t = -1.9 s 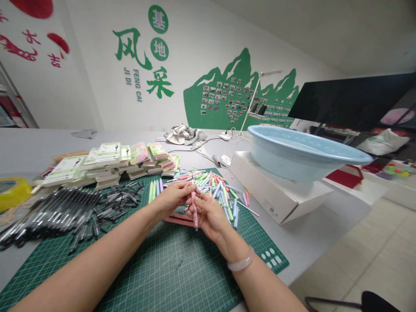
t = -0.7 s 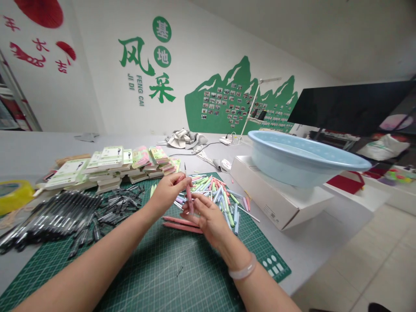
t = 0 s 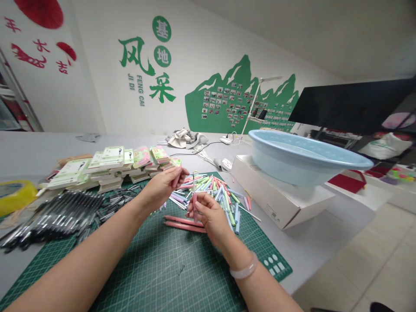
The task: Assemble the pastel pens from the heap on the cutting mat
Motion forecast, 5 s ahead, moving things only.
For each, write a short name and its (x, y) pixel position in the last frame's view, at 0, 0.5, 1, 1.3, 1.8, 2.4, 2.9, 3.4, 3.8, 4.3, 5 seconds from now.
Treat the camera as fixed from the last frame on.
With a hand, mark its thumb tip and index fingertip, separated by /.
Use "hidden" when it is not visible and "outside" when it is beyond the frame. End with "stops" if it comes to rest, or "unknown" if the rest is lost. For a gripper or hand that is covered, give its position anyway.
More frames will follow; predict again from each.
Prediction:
pink pen barrel with clicker end: (195, 206) (204, 201) (203, 202) (201, 203) (194, 209) stops
pink tapered pen front section: (177, 179) hidden hidden hidden hidden hidden (175, 184) (176, 175) (176, 174) (182, 181) (192, 191)
white pen refill: (194, 183) (205, 179) (202, 180) (199, 181) (189, 189) (190, 189) (190, 188) (188, 188) (187, 190) (187, 193) hidden
left hand: (183, 170)/(187, 175) (173, 200)/(176, 201) (179, 206)/(180, 209) (181, 196)/(181, 197) (181, 173)/(181, 172) (188, 182)/(187, 182) (183, 173)/(188, 176) (174, 163)/(176, 159) (172, 162)/(175, 159) (182, 168)/(185, 164) (196, 181)/(199, 179)
right hand: (196, 203)/(193, 201) (205, 196)/(204, 194) (204, 197)/(202, 196) (202, 199)/(200, 198) (194, 204)/(192, 204) (194, 205)/(191, 204) (194, 204)/(192, 203) (194, 205)/(192, 203) (192, 205)/(190, 205) (191, 206)/(190, 206) (195, 205)/(192, 204)

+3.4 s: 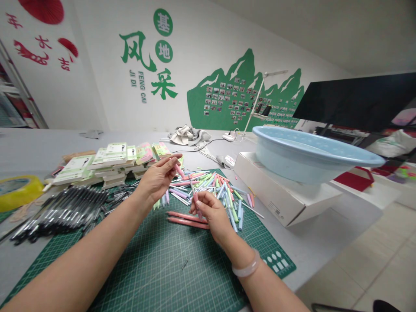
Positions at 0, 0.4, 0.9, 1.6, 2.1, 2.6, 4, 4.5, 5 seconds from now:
pink tapered pen front section: (179, 171) (179, 170) (185, 177) (195, 187) stops
left hand: (177, 159)/(179, 155) (175, 158)/(178, 155) (185, 164)/(188, 160) (199, 177)/(202, 175) (199, 181)/(196, 180) (200, 183)/(198, 174) (200, 180)/(204, 173) (202, 185)/(201, 171) (199, 182)/(200, 178)

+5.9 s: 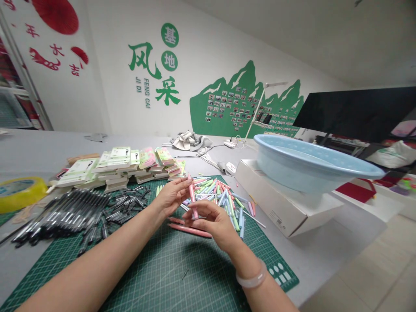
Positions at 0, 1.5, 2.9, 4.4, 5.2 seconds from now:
pink pen barrel with clicker end: (195, 211) (195, 208) (200, 218) (199, 220) (196, 213)
pink tapered pen front section: (192, 192) (190, 191) (199, 199) (197, 202) (190, 182)
left hand: (194, 183)/(192, 179) (191, 182)/(189, 179) (204, 186)/(205, 191) (200, 190)/(201, 190) (191, 175)/(190, 176)
right hand: (195, 224)/(192, 208) (199, 217)/(191, 203) (197, 212)/(201, 213) (195, 215)/(200, 214) (193, 217)/(192, 205)

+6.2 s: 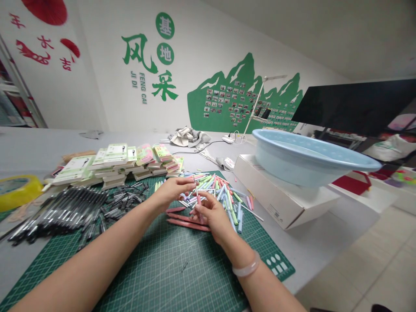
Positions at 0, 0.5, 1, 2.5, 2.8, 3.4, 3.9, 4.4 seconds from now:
pink pen barrel with clicker end: (199, 204) (200, 205) (187, 218) hidden hidden hidden (206, 196) (201, 200)
white pen refill: hidden hidden (136, 258) (150, 245) stops
left hand: (196, 186)/(198, 186) (186, 177)/(184, 180) (159, 227)/(154, 228) (184, 239)/(183, 242) (180, 216)/(184, 217) (187, 212)/(189, 212) (191, 202)/(195, 198) (200, 203)/(201, 198)
right hand: (196, 207)/(195, 194) (200, 208)/(196, 203) (190, 218)/(183, 218) (194, 208)/(193, 208) (202, 203)/(196, 204) (200, 205)/(198, 203) (208, 196)/(209, 191) (205, 198)/(208, 196)

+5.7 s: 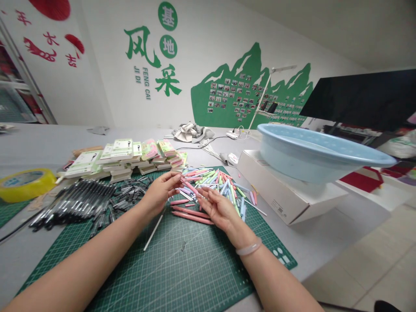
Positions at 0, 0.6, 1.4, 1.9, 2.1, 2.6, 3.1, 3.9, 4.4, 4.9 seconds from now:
pink pen barrel with clicker end: (189, 185) (183, 187) hidden hidden hidden (178, 205) (178, 205) (185, 185) stops
left hand: (183, 176)/(185, 177) (181, 182)/(182, 182) (194, 203)/(193, 203) (203, 201)/(201, 204) (202, 189)/(199, 195) (197, 185)/(200, 183) (198, 186)/(197, 189) (199, 191)/(195, 192) (199, 185)/(197, 189) (199, 189)/(196, 191)
right hand: (207, 192)/(205, 189) (205, 192)/(200, 192) (213, 189)/(217, 188) (215, 186)/(217, 185) (213, 188)/(213, 184) (204, 196)/(206, 190) stops

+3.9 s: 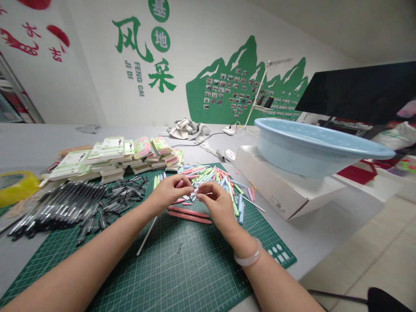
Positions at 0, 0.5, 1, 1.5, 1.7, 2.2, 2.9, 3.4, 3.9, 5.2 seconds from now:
pink pen barrel with clicker end: (179, 185) (180, 183) (181, 184) (180, 184) (181, 184) (181, 183) (182, 186) (184, 186) (183, 187) (193, 185)
left hand: (194, 190)/(191, 191) (194, 184)/(193, 188) (194, 188)/(192, 190) (195, 190)/(192, 192) (195, 190)/(192, 192) (195, 184)/(196, 185) (196, 189)/(192, 193) (197, 190)/(192, 196) (195, 192)/(191, 197) (187, 180)/(186, 175)
right hand: (199, 195)/(199, 190) (199, 193)/(201, 189) (199, 194)/(201, 192) (200, 193)/(202, 194) (199, 194)/(202, 195) (197, 196)/(200, 191) (197, 197)/(199, 196) (194, 202)/(198, 196) (195, 202)/(199, 199) (212, 183)/(212, 175)

